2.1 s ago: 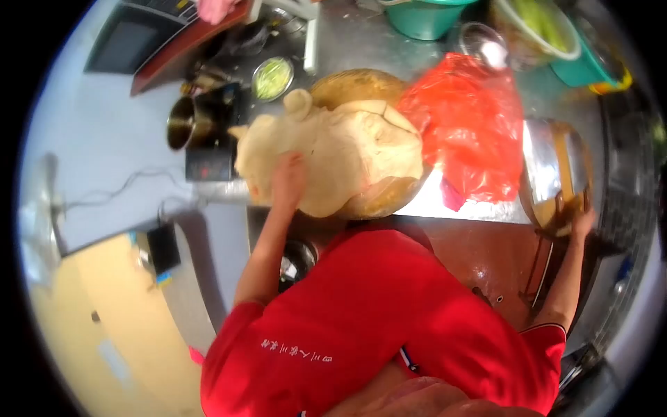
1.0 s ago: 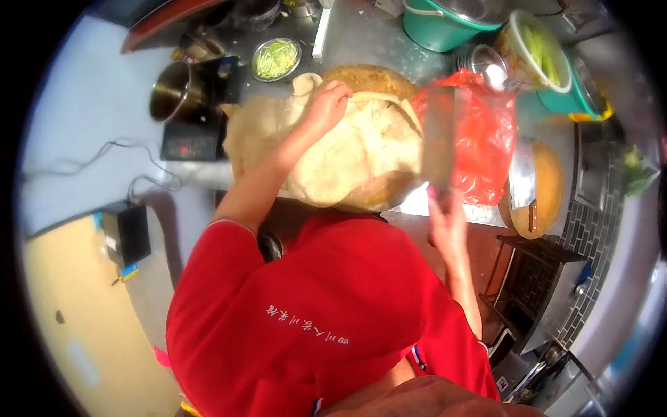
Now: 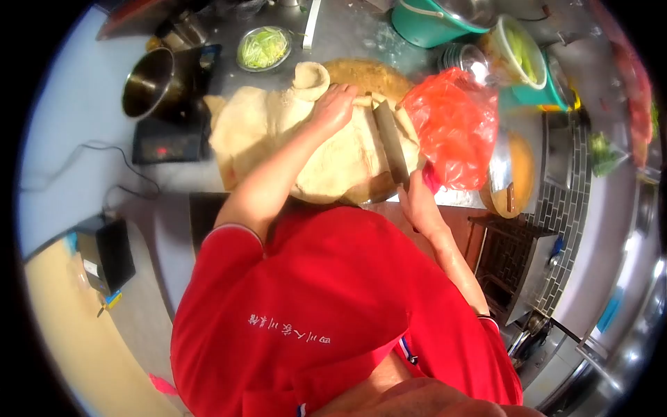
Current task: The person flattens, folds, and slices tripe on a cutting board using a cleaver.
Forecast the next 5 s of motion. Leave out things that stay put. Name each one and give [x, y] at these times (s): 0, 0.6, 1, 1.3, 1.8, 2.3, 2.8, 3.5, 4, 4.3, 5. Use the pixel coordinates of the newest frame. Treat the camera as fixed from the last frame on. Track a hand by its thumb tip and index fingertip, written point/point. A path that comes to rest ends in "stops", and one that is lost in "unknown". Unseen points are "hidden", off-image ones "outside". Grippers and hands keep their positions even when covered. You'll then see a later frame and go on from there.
steel cleaver: [392, 146] [398, 156] [443, 199] [481, 218] [492, 215] [487, 216] [496, 233] [444, 173] [457, 181] [422, 147] [399, 125]
large pale tripe sheet: [331, 151] [335, 151] [375, 136] [375, 136] [375, 136] [375, 136] [375, 136] [350, 154] [363, 149] [359, 149] [350, 138]
small pale tripe pieces: hidden [407, 122] [407, 122] [407, 122] [414, 134] [463, 80] [468, 130] hidden hidden hidden hidden
left hand: [347, 100]/[352, 96] [338, 96]/[342, 84] [431, 113]/[433, 97] [458, 162]/[465, 161] [407, 107]/[421, 97] [445, 66]/[445, 65] [464, 125]/[467, 124] [341, 108]/[344, 97] [401, 98]/[407, 92] [384, 101]/[387, 82] [333, 93]/[325, 80]
right hand: [399, 183]/[410, 178] [406, 200]/[413, 191] [438, 239]/[446, 238] [455, 251]/[462, 253] [468, 240]/[473, 243] [464, 242]/[469, 243] [470, 251]/[474, 256] [430, 218]/[439, 218] [431, 220]/[439, 220] [409, 194]/[420, 196] [397, 173]/[409, 171]

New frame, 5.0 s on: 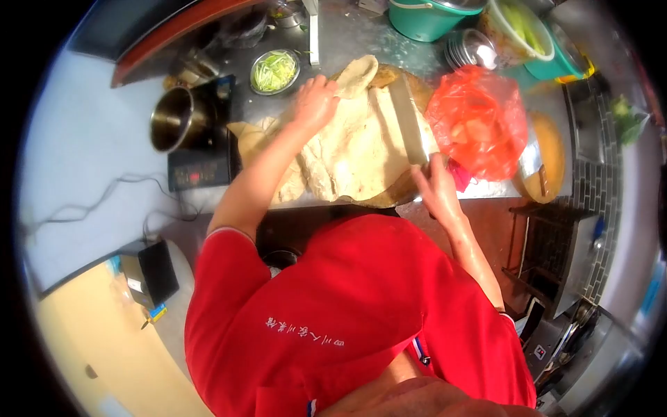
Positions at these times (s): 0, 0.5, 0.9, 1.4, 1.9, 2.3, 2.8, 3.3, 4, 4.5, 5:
steel cleaver: [410, 123] [385, 118] [383, 110] [400, 144] [423, 169] [425, 163] [336, 115] [328, 105] [351, 133] [379, 174] [436, 201]
large pale tripe sheet: [356, 144] [355, 145] [354, 150] [352, 151] [347, 152] [339, 149] [321, 160] [317, 158] [322, 161] [325, 161] [347, 172]
long pale tripe strips: hidden hidden hidden [402, 118] [402, 118] [402, 118] [402, 118] [402, 118] [402, 118] [402, 118] [388, 129]
left hand: [343, 103]/[334, 93] [370, 132]/[365, 114] [374, 136]/[366, 112] [374, 136]/[366, 112] [371, 137]/[366, 113] [320, 118]/[312, 101] [321, 112]/[308, 95] [320, 111]/[313, 100] [319, 111]/[312, 107] [319, 110]/[311, 105] [358, 94]/[341, 84]
right hand: [415, 171]/[427, 167] [400, 158]/[408, 150] [401, 147]/[407, 142] [416, 182]/[423, 173] [433, 206]/[443, 199] [434, 209]/[444, 205] [361, 150]/[368, 142] [347, 136]/[357, 132] [369, 175]/[380, 166] [399, 215]/[408, 204] [442, 243]/[454, 243]

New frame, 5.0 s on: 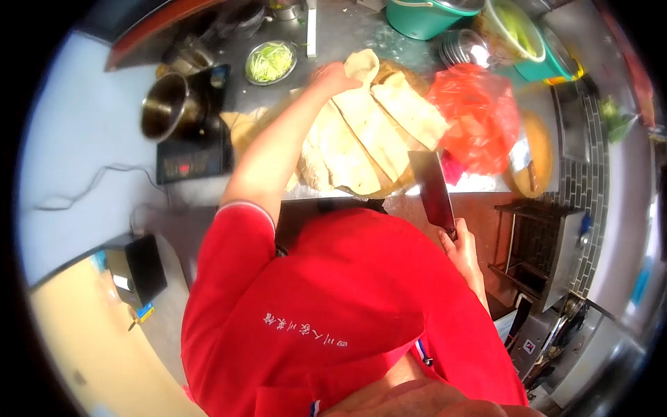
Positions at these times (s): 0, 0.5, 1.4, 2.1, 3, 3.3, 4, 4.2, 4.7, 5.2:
steel cleaver: [432, 192] [444, 178] [503, 160] [370, 124] [390, 110] [476, 142] [520, 181] [524, 185] [532, 198] [470, 147]
red plastic bag: [475, 117] [475, 117] [475, 117] [475, 117] [475, 117] [475, 117] [475, 117] [475, 117] [496, 132] [492, 130]
long pale tripe strips: [388, 120] [392, 118] [391, 121] [385, 122] [386, 117] [405, 127] [421, 141] [434, 99] [473, 115] hidden
left hand: [357, 85]/[339, 75] [365, 80]/[349, 67] [347, 93]/[344, 86] [324, 116]/[318, 109] [352, 106]/[352, 92] [401, 125]/[409, 115] [403, 143]/[409, 128] [439, 103]/[437, 91] [477, 102]/[480, 94] [317, 108]/[311, 87]
right hand: [440, 233]/[451, 232] [447, 220]/[456, 219] [480, 201]/[486, 201] [382, 165]/[392, 158] [400, 156]/[405, 151] [461, 179]/[468, 175] [499, 205]/[502, 207] [504, 206]/[507, 209] [508, 220]/[512, 220] [464, 187]/[469, 185]

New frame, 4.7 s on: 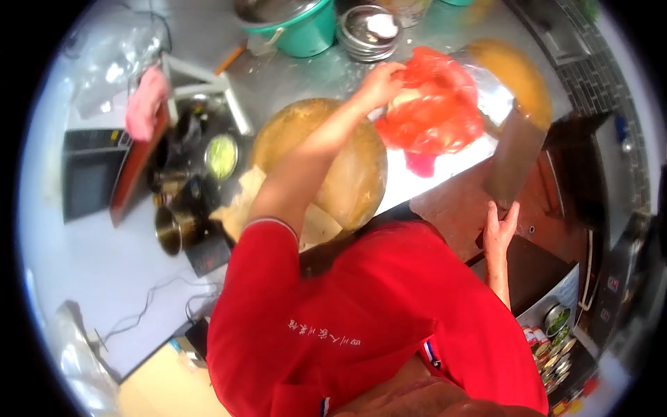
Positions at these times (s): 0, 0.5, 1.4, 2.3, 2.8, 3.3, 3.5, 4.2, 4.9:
steel cleaver: [515, 158] [398, 149] [412, 167] [382, 174] [396, 172] [370, 175] [338, 171] [308, 161] [287, 149]
large pale tripe sheet: [304, 221] [280, 214] [305, 132] [312, 136] [309, 139] [298, 172] [292, 179] [299, 181] [293, 194]
left hand: [397, 84]/[398, 71] [259, 187]/[249, 170] [310, 103]/[302, 84] [272, 124]/[264, 118] [298, 162]/[304, 145] [328, 209]/[327, 204] [333, 217]/[335, 207] [284, 158]/[271, 140] [290, 174]/[285, 166]
right hand: [492, 201]/[500, 198] [411, 196]/[419, 190] [417, 216]/[427, 211] [393, 221]/[402, 209] [404, 221]/[413, 215] [385, 222]/[394, 215] [362, 220]/[372, 212] [338, 194]/[339, 185] [316, 179]/[317, 168]

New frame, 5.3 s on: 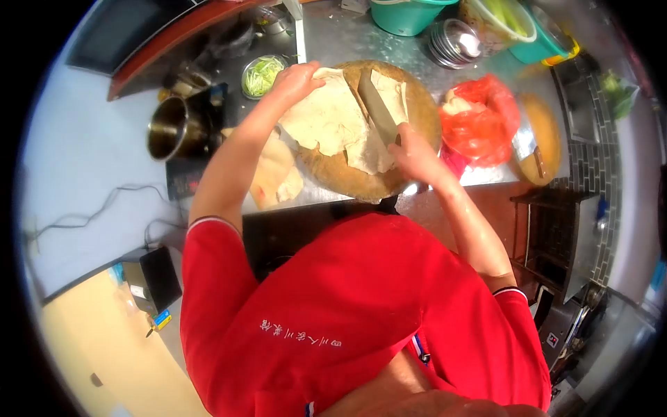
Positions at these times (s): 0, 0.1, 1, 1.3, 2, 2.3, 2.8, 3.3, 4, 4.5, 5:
steel cleaver: [378, 108] [380, 114] [375, 141] [371, 134] [456, 173] [493, 179] [523, 177] [535, 200] [537, 197] [488, 148] [478, 166]
red plastic bag: [479, 120] [479, 120] [479, 120] [479, 120] [479, 120] [479, 120] [479, 120] [479, 120] [479, 135] [471, 135] [471, 135]
folded pale tripe strip: [392, 102] [392, 102] [392, 102] [392, 102] [392, 102] [415, 121] [440, 128] [483, 86] hidden hidden hidden
left hand: [323, 81]/[314, 73] [326, 80]/[318, 73] [363, 155]/[367, 141] [363, 155]/[366, 141] [387, 119]/[373, 109] [406, 118]/[390, 91] [420, 112]/[416, 111] [470, 84]/[472, 84] [475, 138]/[472, 129] [309, 99]/[301, 103] [321, 96]/[313, 88]
right hand: [392, 144]/[400, 137] [391, 152]/[400, 145] [387, 184]/[389, 178] [381, 169]/[384, 164] [457, 220]/[465, 214] [481, 216]/[488, 211] [508, 203]/[512, 202] [518, 220]/[521, 220] [516, 220]/[519, 217] [481, 190]/[485, 186] [467, 208]/[473, 205]

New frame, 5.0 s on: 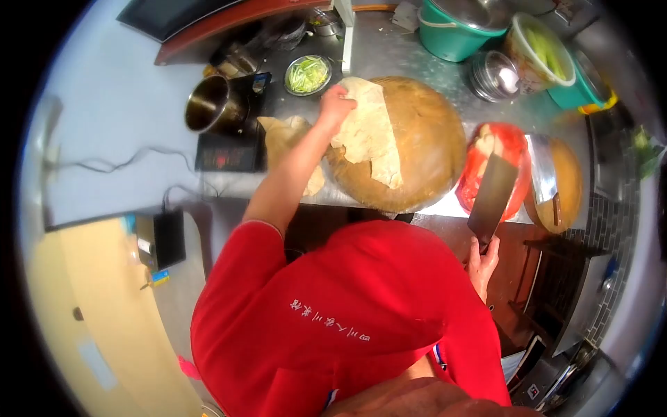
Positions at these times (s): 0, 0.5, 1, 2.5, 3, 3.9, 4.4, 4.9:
steel cleaver: [492, 200] [508, 204] [438, 156] [453, 203] [489, 221] [529, 236] [526, 260] [535, 240]
large pale tripe sheet: [367, 127] [441, 126] [386, 131] [397, 137] [409, 136] [441, 154] [497, 177] [511, 159]
left hand: [356, 105]/[351, 96] [414, 111]/[407, 101] [343, 136]/[341, 132] [365, 122]/[361, 102] [394, 146]/[391, 136] [434, 139]/[431, 130] [509, 163]/[510, 159] [496, 150]/[499, 139]
right hand: [473, 239]/[480, 237] [483, 240]/[490, 239] [443, 203]/[451, 197] [472, 241]/[479, 233] [484, 260]/[490, 260] [511, 260]/[514, 262] [507, 280]/[509, 284] [514, 262]/[517, 262]

